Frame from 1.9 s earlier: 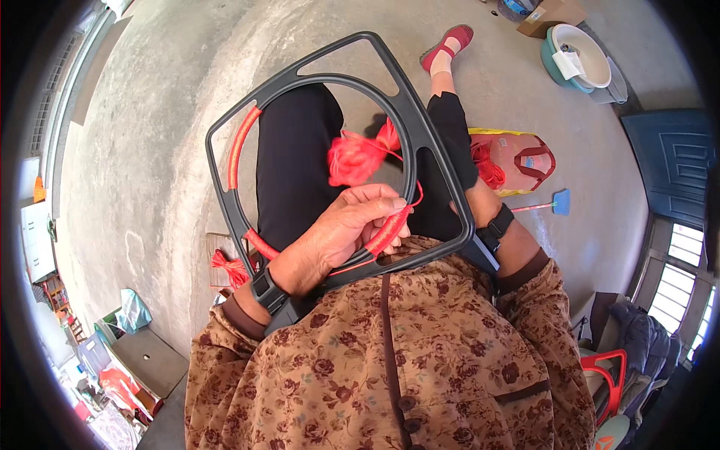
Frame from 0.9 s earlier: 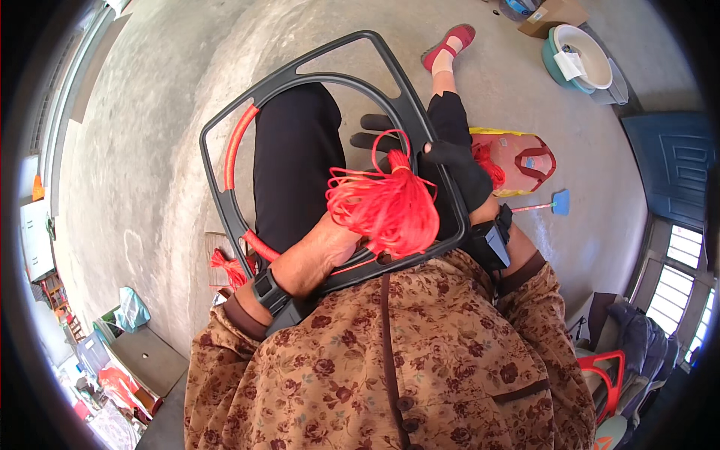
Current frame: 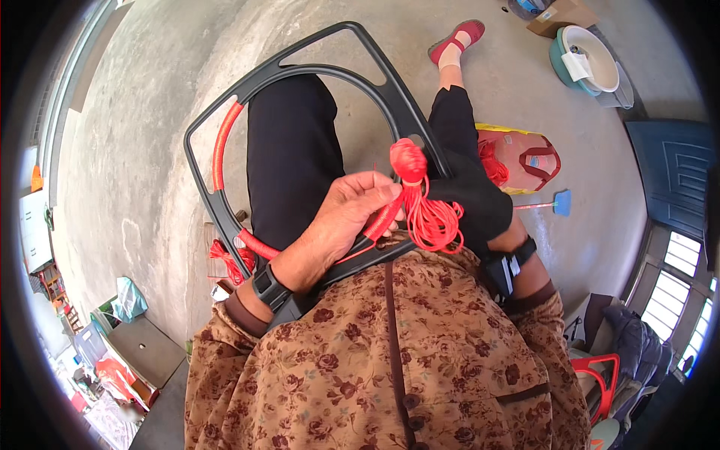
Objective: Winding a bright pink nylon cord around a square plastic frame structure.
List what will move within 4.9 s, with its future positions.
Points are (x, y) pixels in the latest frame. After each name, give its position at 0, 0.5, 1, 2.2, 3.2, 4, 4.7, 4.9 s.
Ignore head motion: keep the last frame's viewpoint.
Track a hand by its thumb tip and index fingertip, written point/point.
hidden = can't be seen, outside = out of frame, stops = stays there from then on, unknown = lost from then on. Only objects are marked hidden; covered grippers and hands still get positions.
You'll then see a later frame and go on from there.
black square plastic frame: (312, 166) (314, 172) (318, 167) (332, 164) (149, 220) (325, 164) stops
bright pink nylon cord bundle: (423, 200) (427, 199) (495, 227) hidden (371, 163) (362, 158) (427, 210) (455, 221)
left hand: (393, 183)/(397, 194) (394, 184)/(395, 197) (394, 175)/(396, 185) (361, 175)/(373, 182) (172, 362)/(178, 354) (403, 199)/(406, 207) (402, 193)/(399, 205) (400, 190)/(398, 202)
right hand: (429, 191)/(413, 178) (427, 198)/(420, 182) (494, 212)/(485, 199) (445, 174)/(443, 152) (366, 137)/(363, 137) (420, 135)/(403, 133) (437, 201)/(426, 194) (463, 198)/(448, 188)

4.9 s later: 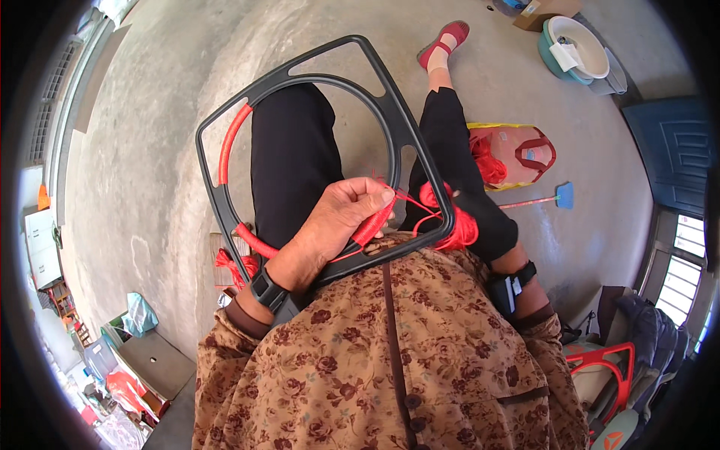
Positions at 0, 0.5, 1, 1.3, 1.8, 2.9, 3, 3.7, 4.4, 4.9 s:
bright pink nylon cord bundle: (450, 219) (544, 214) (500, 181) (364, 159) (427, 209) (481, 158) (469, 148) (419, 222) (515, 229) (477, 182)
right hand: (455, 196)/(441, 187) (557, 194)/(542, 187) (509, 176)/(513, 169) (422, 130)/(404, 134) (421, 197)/(416, 171) (489, 146)/(489, 135) (474, 137)/(478, 122) (423, 184)/(415, 180) (522, 187)/(515, 184) (476, 148)/(477, 133)

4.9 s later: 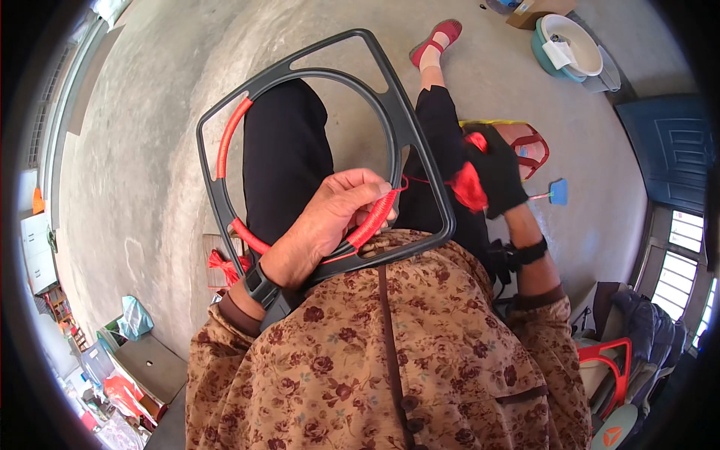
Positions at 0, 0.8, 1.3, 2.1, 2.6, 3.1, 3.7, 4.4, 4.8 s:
bright pink nylon cord bundle: (470, 178) (412, 203) (472, 199) (484, 176) (389, 178) (411, 198) (507, 216) (360, 163) (396, 192)
right hand: (468, 144)/(470, 130) (419, 166)/(405, 159) (492, 186)/(474, 176) (490, 159)/(497, 147) (434, 138)/(413, 136) (411, 192)/(405, 163) (515, 192)/(501, 193) (416, 136)/(399, 133) (407, 196)/(399, 183)

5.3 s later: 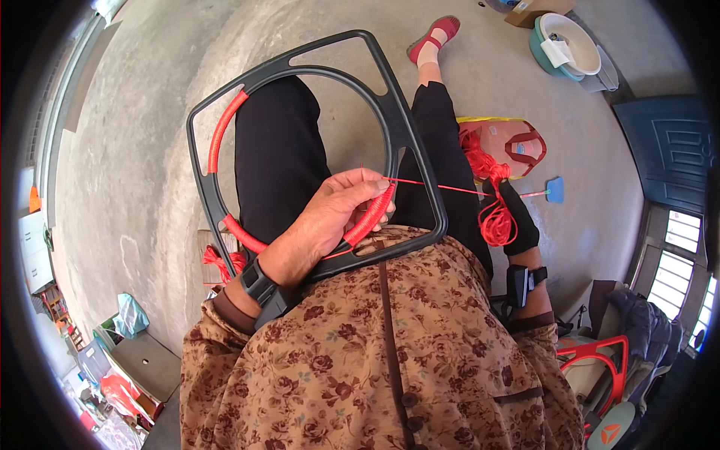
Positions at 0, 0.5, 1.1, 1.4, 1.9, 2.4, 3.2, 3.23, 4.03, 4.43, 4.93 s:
bright pink nylon cord bundle: (496, 205) (442, 112) (423, 183) (415, 205) (499, 194) (447, 206) (446, 207) (447, 206) (443, 126) (405, 193) (407, 216)
left hand: (381, 179)/(388, 187) (388, 182)/(394, 191) (385, 181)/(389, 190) (387, 179)/(392, 190) (384, 175)/(388, 191) (384, 183)/(395, 199) (380, 180)/(392, 196) (380, 178)/(392, 196) (389, 185)/(398, 204) (388, 183)/(397, 198) (379, 175)/(383, 191)
right hand: (497, 188)/(485, 184) (441, 111)/(441, 102) (408, 167)/(394, 155) (407, 220)/(404, 210) (532, 166)/(514, 158) (426, 207)/(436, 199) (425, 210)/(438, 195) (428, 207)/(439, 194) (445, 127)/(447, 120) (405, 152)/(396, 153) (417, 213)/(410, 202)

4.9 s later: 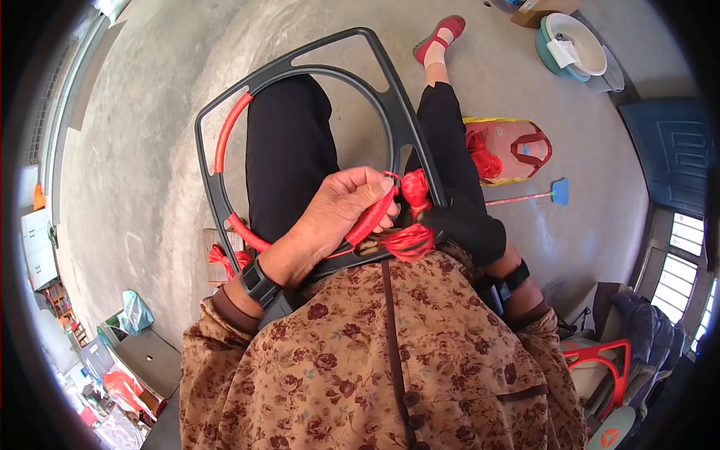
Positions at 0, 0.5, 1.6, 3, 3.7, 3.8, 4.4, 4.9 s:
bright pink nylon cord bundle: (412, 217) (488, 215) (358, 144) (469, 148) (419, 191) (414, 206) (510, 213) (387, 132)
right hand: (422, 214)/(414, 203) (488, 200)/(486, 191) (414, 125)/(404, 123) (473, 139)/(477, 130) (418, 177)/(415, 169) (414, 205)/(410, 191) (519, 188)/(506, 185) (422, 122)/(425, 114)

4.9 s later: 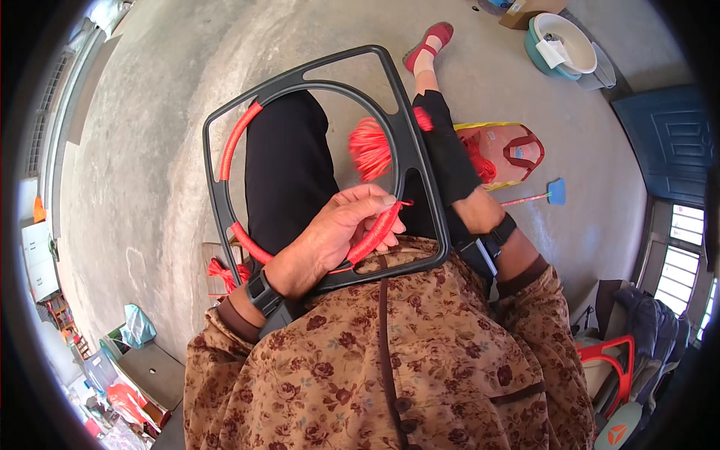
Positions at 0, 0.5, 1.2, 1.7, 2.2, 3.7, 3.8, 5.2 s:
bright pink nylon cord bundle: (379, 143) (409, 189) (499, 209) (433, 123) (423, 202) (391, 194) (399, 193) (475, 231)
left hand: (386, 195)/(392, 206) (382, 192)/(389, 192) (379, 185)/(385, 196) (385, 189)/(388, 199) (383, 187)/(388, 194) (378, 189)/(386, 183) (380, 191)/(387, 185) (386, 181)/(395, 195)
right hand: (413, 132)/(415, 124) (409, 177)/(405, 165) (512, 185)/(495, 179) (433, 127)/(434, 123) (405, 173)/(400, 166) (415, 151)/(400, 140) (417, 154)/(400, 142) (502, 199)/(477, 196)

